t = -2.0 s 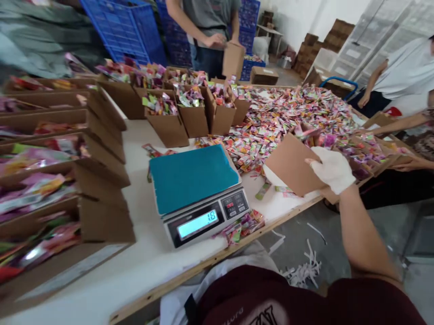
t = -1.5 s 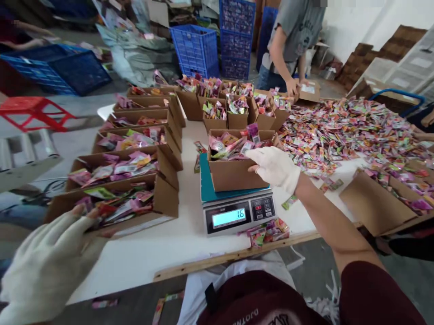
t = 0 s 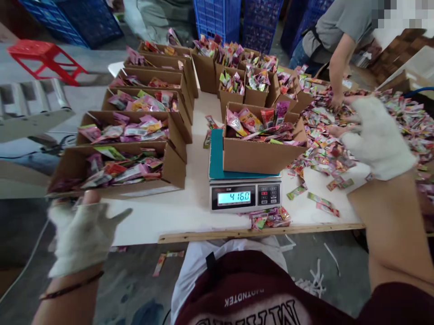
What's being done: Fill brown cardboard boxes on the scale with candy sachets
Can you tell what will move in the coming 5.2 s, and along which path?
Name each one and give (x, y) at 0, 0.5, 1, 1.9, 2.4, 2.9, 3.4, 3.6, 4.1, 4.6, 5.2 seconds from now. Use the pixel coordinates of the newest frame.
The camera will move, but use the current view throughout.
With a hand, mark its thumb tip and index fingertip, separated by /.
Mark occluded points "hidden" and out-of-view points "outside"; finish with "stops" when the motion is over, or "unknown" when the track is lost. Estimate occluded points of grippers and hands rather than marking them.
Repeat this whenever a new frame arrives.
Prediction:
brown cardboard box of sachets: (119, 170) hidden hidden (117, 134) stops
brown cardboard box of sachets: (263, 140) (263, 140) (263, 140) (263, 140) (263, 140) (263, 140) (263, 140) (257, 141) (216, 152) (113, 175) (121, 166)
brown cardboard box of sachets: (413, 206) (413, 206) (413, 206) (413, 206) (413, 206) (413, 206) (413, 206) (413, 206) (355, 205) (277, 136) (252, 136)
right hand: (329, 126)/(334, 98) (272, 124)/(270, 125) (319, 115)/(325, 89) (340, 127)/(341, 111) (268, 147)/(270, 151) (308, 165)/(310, 162) (324, 130)/(318, 118) (324, 136)/(326, 116) (351, 188)/(355, 183) (289, 140)/(283, 134) (286, 172)/(295, 154)

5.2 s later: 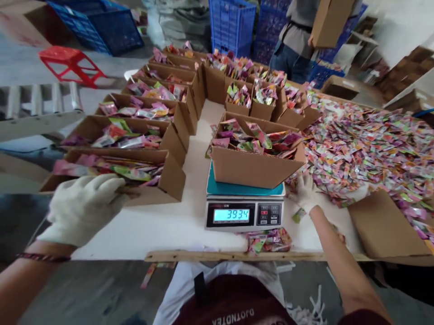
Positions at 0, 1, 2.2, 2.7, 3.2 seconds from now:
handful of candy sachets: hidden (336, 93) (374, 167) hidden hidden
right hand: (289, 189)/(300, 171) (320, 132)/(317, 126) (346, 163)/(349, 162) (336, 173)/(341, 176) (265, 107)/(264, 110)

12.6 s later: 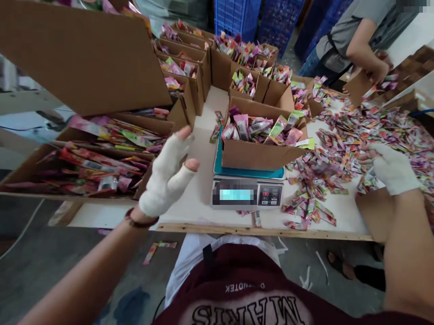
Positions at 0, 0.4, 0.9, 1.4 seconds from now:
left hand: (198, 164)/(188, 130) (193, 199)/(193, 193) (191, 199)/(191, 196) (219, 208)/(221, 207)
right hand: (370, 154)/(360, 151) (344, 119)/(330, 113) (322, 137)/(319, 129) (310, 192)/(304, 188)

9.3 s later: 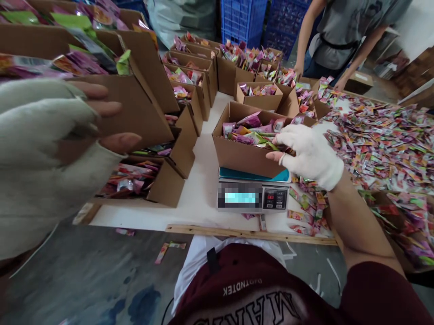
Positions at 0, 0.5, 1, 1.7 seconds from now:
brown cardboard box of sachets: (85, 99) (85, 99) (54, 89) (9, 75)
brown cardboard box of sachets: (252, 142) (252, 142) (251, 138) (165, 41)
green candy sachet: (273, 144) (375, 116) hidden hidden
right hand: (270, 154)/(275, 152) (383, 127)/(390, 117) (273, 151)/(278, 151) (173, 40)/(172, 28)

